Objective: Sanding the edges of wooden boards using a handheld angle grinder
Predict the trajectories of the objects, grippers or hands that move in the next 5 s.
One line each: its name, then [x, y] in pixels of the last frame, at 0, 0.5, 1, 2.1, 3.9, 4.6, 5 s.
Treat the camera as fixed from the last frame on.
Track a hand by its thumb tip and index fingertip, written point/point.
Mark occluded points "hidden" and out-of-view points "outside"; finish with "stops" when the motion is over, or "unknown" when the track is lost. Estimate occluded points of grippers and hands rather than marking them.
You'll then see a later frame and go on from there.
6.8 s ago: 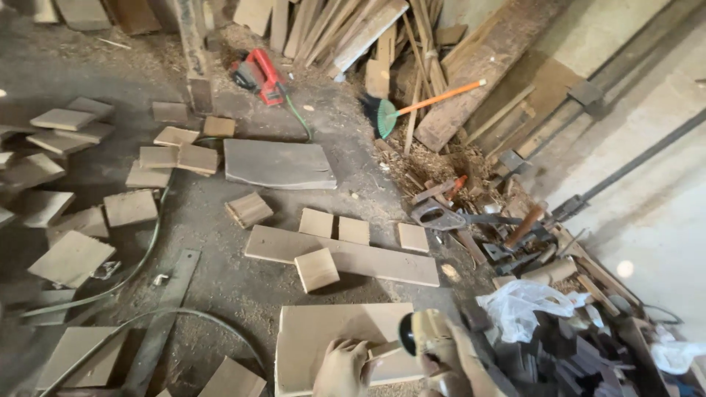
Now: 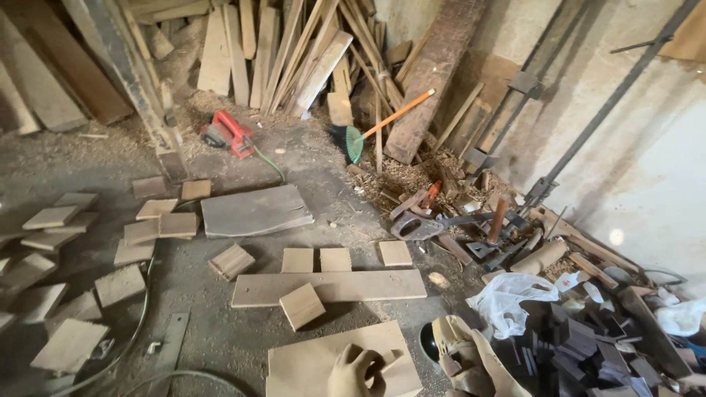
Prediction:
dusty angle grinder: hidden hidden hidden [414, 374] [422, 374] [459, 359] [426, 357]
small square wooden block: [386, 365] [396, 386] [396, 382] [387, 396] [393, 392] [384, 370] [383, 381]
left hand: [375, 373]/[380, 364] [383, 383]/[392, 374] [382, 385]/[386, 382] [382, 391]/[388, 383] [381, 392]/[384, 380] [374, 384]/[378, 371] [372, 388]/[375, 379]

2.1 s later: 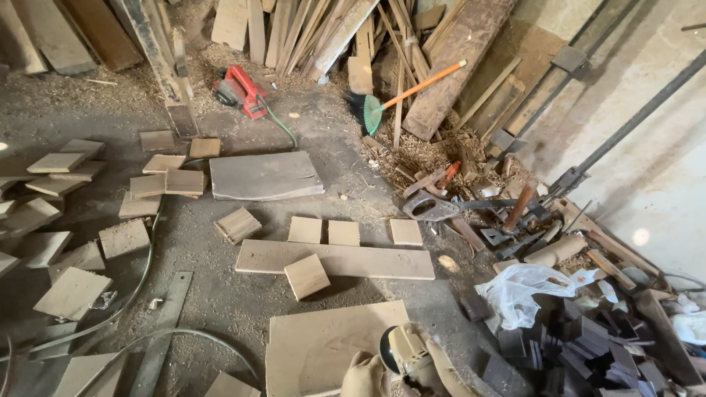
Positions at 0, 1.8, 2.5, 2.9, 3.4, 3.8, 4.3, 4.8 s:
dusty angle grinder: [415, 356] [430, 361] [477, 353] [440, 347] [428, 354] [404, 358] [429, 354] [419, 358]
small square wooden block: [389, 377] [396, 374] [390, 354] [388, 363] [385, 368] [374, 375] [384, 369] [380, 372]
left hand: [384, 372]/[391, 364] [383, 373]/[387, 361] [379, 366]/[385, 353] [376, 369]/[380, 360] [375, 371]/[380, 364] stops
right hand: [424, 339]/[413, 327] [447, 340]/[429, 322] outside/[486, 331] outside/[450, 329] [432, 362]/[427, 324] [416, 354]/[414, 335] [444, 339]/[430, 319] [422, 328]/[419, 336]

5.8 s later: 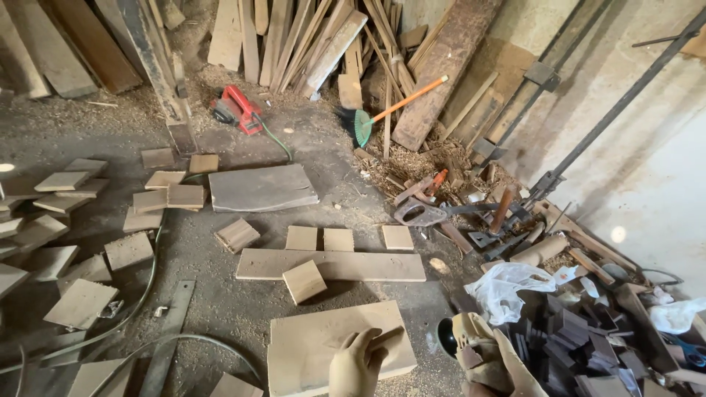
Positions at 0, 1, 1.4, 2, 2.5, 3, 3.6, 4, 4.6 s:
dusty angle grinder: [477, 346] [440, 338] [406, 331] [381, 324] [374, 325] [399, 330] [365, 319] [391, 328] [393, 329]
small square wooden block: [386, 341] [373, 344] [371, 341] [365, 342] [361, 342] [371, 343] [357, 342] [366, 340] [369, 340]
left hand: [382, 353]/[379, 332] [366, 363]/[374, 353] [367, 363]/[369, 356] [365, 365]/[365, 357] [362, 366]/[362, 355] [366, 364]/[365, 358] [364, 369]/[362, 362] [360, 366]/[364, 356] [361, 372]/[364, 360]
right hand: [471, 388]/[483, 325] [426, 372]/[442, 307] [401, 362]/[414, 310] [378, 360]/[399, 302] [373, 361]/[392, 305] [395, 365]/[417, 311] [365, 354]/[381, 298] [386, 359]/[409, 305] [389, 364]/[408, 306]

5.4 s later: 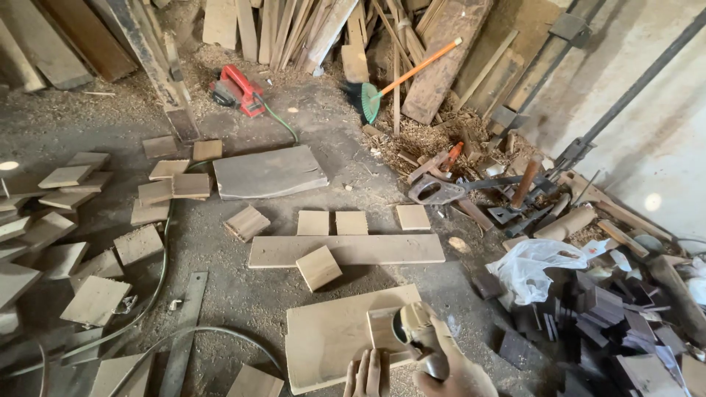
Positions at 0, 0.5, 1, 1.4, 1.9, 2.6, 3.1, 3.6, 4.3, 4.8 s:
dusty angle grinder: [422, 336] [390, 332] [463, 324] [510, 350] [522, 357] [446, 331] [418, 327] [413, 324] [408, 325] [475, 342]
small square wooden block: [387, 330] [377, 344] [389, 333] [392, 329] [389, 331] [403, 335] [395, 334] [395, 335] [392, 338] [406, 339]
left hand: [383, 364]/[384, 353] [385, 365]/[373, 356] [382, 358]/[380, 349] [405, 357]/[366, 316] [397, 357]/[366, 327] [399, 362]/[402, 353] [400, 361]/[399, 351] [396, 363]/[399, 352] [401, 369]/[399, 355] [400, 368]/[405, 357]
right hand: [422, 376]/[431, 314] [396, 368]/[408, 303] [459, 359]/[480, 301] [512, 352]/[503, 326] [518, 388]/[525, 336] [445, 369]/[460, 310] [419, 366]/[433, 307] [417, 362]/[432, 303] [404, 363]/[429, 302] [466, 374]/[487, 316]

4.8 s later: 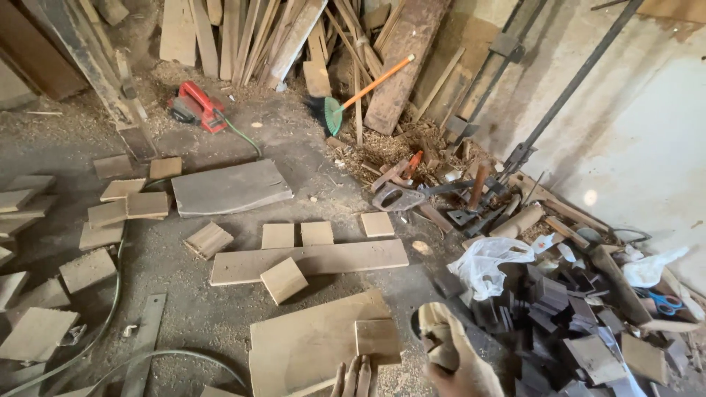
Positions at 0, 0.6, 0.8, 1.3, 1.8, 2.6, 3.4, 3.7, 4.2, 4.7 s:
dusty angle grinder: [438, 335] [480, 352] [477, 348] [441, 334] [396, 311] [365, 311] [384, 314] [379, 319] [398, 320] [370, 307]
small square wooden block: [376, 340] [381, 331] [377, 329] [370, 325] [363, 320] [356, 325] [359, 320] [356, 324] [363, 320] [354, 327]
left hand: [371, 368]/[375, 357] [379, 341]/[372, 332] [371, 324]/[369, 311] [358, 346]/[358, 324] [363, 355]/[367, 342] [368, 366]/[370, 348] [366, 362]/[367, 352] [369, 367]/[367, 357] [372, 358]/[374, 349] [369, 372]/[370, 360]
right hand: [431, 367]/[448, 310] [468, 377]/[486, 330] [473, 376]/[484, 334] [433, 374]/[438, 313] [396, 349]/[407, 287] [369, 344]/[381, 284] [387, 348]/[400, 293] [383, 355]/[397, 297] [399, 354]/[415, 297] [374, 342]/[389, 285]

